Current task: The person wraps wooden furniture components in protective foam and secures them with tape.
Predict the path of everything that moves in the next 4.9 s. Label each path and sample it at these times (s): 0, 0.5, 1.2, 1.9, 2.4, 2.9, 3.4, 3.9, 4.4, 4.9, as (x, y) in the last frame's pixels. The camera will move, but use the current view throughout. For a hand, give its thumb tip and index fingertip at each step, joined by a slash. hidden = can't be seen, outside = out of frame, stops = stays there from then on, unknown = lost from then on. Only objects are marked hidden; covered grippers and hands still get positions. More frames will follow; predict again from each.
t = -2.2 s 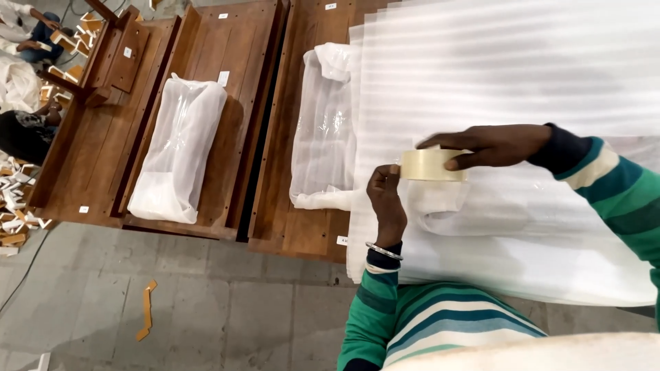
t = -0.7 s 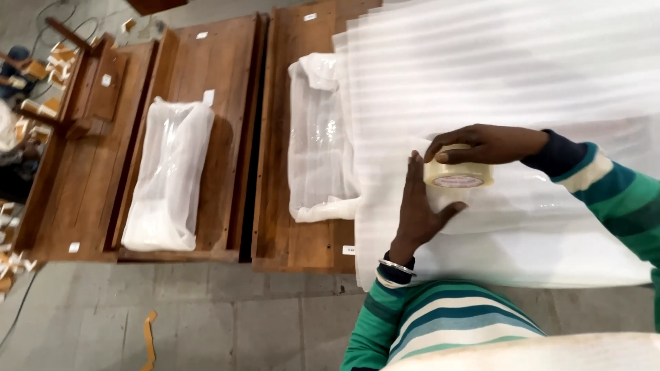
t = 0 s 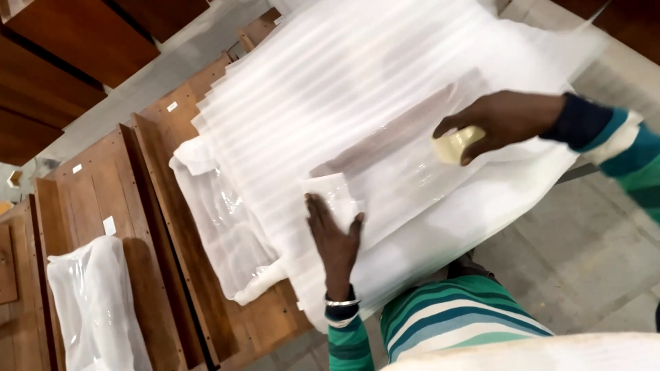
roll of clear packing tape: (457, 144) (432, 173) (424, 177) (421, 174) (410, 178) (407, 183) stops
left hand: (363, 215)/(314, 196) (399, 240)/(411, 239) (387, 224)/(387, 223) (402, 233)/(399, 230) (400, 218)/(391, 190) (450, 209)/(430, 187) (481, 205)/(474, 156) (471, 192)/(471, 175) (497, 195)/(469, 156) (482, 174)/(453, 156)
right hand: (463, 165)/(433, 134) (433, 206)/(400, 176) (427, 203)/(392, 171) (424, 201)/(390, 173) (428, 217)/(405, 196) (482, 166)/(474, 160) (487, 187)/(487, 182) (501, 198)/(489, 178) (475, 152)/(467, 142) (434, 121)/(419, 96)

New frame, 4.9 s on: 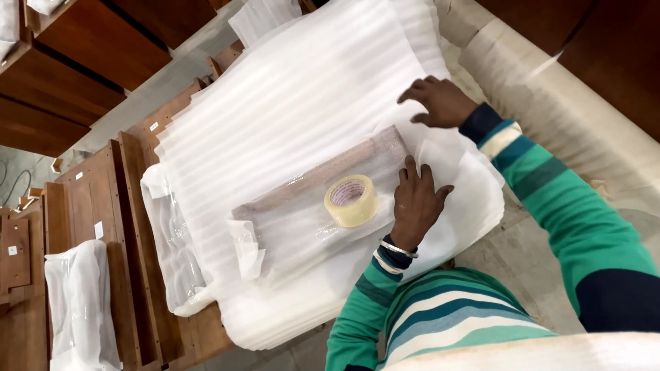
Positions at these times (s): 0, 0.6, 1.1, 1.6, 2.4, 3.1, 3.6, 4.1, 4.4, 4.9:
left hand: (450, 189)/(424, 170) (432, 176)/(420, 162) (433, 180)/(414, 154) (434, 178)/(415, 152) (430, 177)/(413, 151) (423, 178)/(411, 151) (421, 184)/(412, 153) (437, 174)/(412, 155) (418, 179)/(408, 157) (428, 190)/(409, 157)
right hand: (416, 131)/(403, 106) (422, 150)/(416, 143) (461, 128)/(456, 120) (438, 142)/(437, 126) (422, 137)/(421, 136) (442, 167)/(468, 142) (427, 183)/(442, 161) (435, 194)/(449, 152) (452, 176)/(464, 143) (436, 175)/(458, 137)

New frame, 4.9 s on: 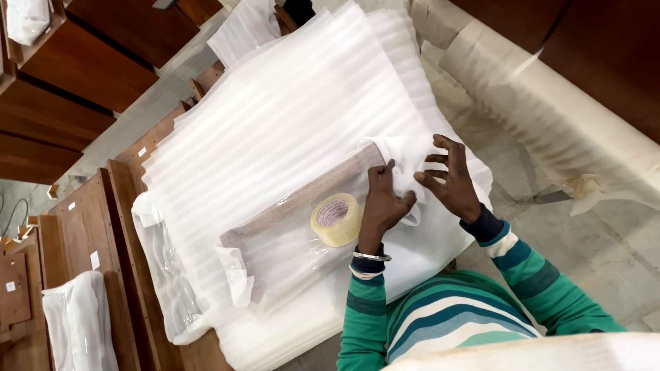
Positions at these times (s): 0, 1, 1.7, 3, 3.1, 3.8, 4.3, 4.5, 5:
wooden drawer wrapped in white foam: (309, 226) (309, 226) (303, 225) (305, 237) (306, 235) (298, 235) (297, 236) (298, 236) (289, 238)
left hand: (411, 193)/(391, 162) (434, 226)/(422, 203) (395, 212)/(391, 207) (346, 210)/(344, 205) (333, 204)/(332, 199) (291, 233)/(289, 215) (290, 233)/(289, 216) (289, 231)/(291, 214) (242, 234)/(243, 223)
right hand: (416, 178)/(434, 139) (476, 170)/(479, 152) (486, 170)/(488, 152) (463, 172)/(465, 157) (461, 172)/(462, 156) (416, 176)/(420, 158) (396, 209)/(383, 198) (384, 215)/(373, 204) (355, 225)/(343, 215)

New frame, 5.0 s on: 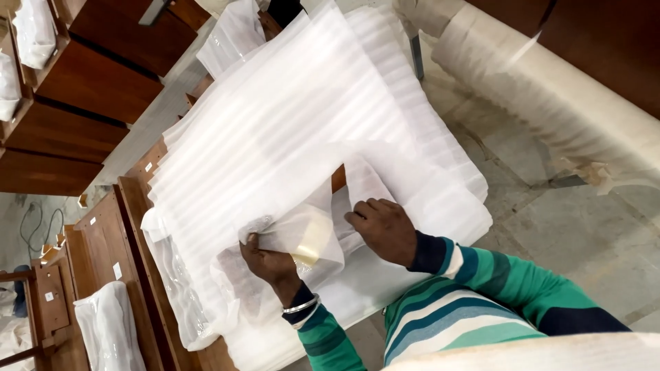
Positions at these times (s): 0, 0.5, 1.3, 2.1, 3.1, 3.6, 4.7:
left hand: (254, 237)/(254, 226) (264, 231)/(264, 222) (440, 199)/(444, 184) (416, 204)/(411, 190) (435, 209)/(414, 183) (438, 204)/(418, 183) (419, 197)/(390, 163)
right hand: (364, 224)/(351, 214) (364, 209)/(357, 203) (472, 207)/(468, 192) (465, 191)/(460, 185) (405, 160)/(387, 145) (392, 132)/(386, 119) (401, 170)/(391, 158)

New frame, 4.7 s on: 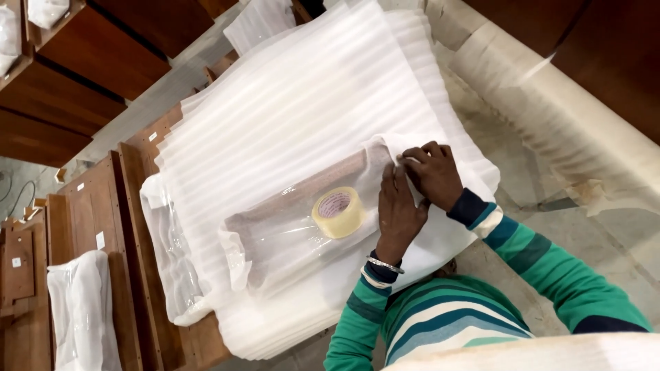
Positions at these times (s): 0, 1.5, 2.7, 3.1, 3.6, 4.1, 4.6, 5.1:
roll of clear packing tape: (338, 211) (338, 211) (338, 211) (338, 211) (329, 243) (329, 275) (430, 229) (437, 202)
left hand: (425, 200)/(402, 164) (431, 200)/(408, 162) (449, 192)/(423, 160) (454, 206)/(430, 164) (445, 217)/(424, 198) (416, 241)/(386, 217) (424, 243)/(390, 222) (432, 240)/(399, 220)
right hand: (410, 172)/(402, 160) (412, 137)/(411, 136) (398, 128)/(394, 127) (451, 143)/(447, 128) (364, 240)/(330, 223) (347, 238)/(319, 229) (429, 215)/(412, 209) (425, 198)/(426, 190)

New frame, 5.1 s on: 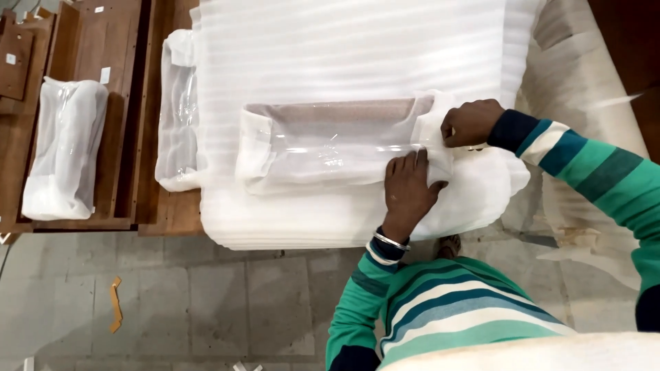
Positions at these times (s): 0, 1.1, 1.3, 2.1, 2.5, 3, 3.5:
roll of clear packing tape: (472, 136) (496, 137) (509, 132) (462, 28) (455, 51) (455, 67) (381, 113)
wooden drawer wrapped in white foam: (345, 141) (345, 141) (345, 141) (345, 141) (341, 149) (317, 146) (269, 226)
left hand: (443, 179)/(422, 148) (463, 129)/(464, 127) (460, 135)/(458, 133) (393, 186)/(376, 182) (330, 175)/(338, 172) (292, 179)/(295, 175) (277, 260)/(260, 244)
right hand: (450, 144)/(453, 139) (467, 134)/(468, 128) (468, 143)/(469, 141) (428, 52)/(430, 48) (428, 77)/(421, 47) (425, 87)/(418, 64) (370, 143)/(352, 126)

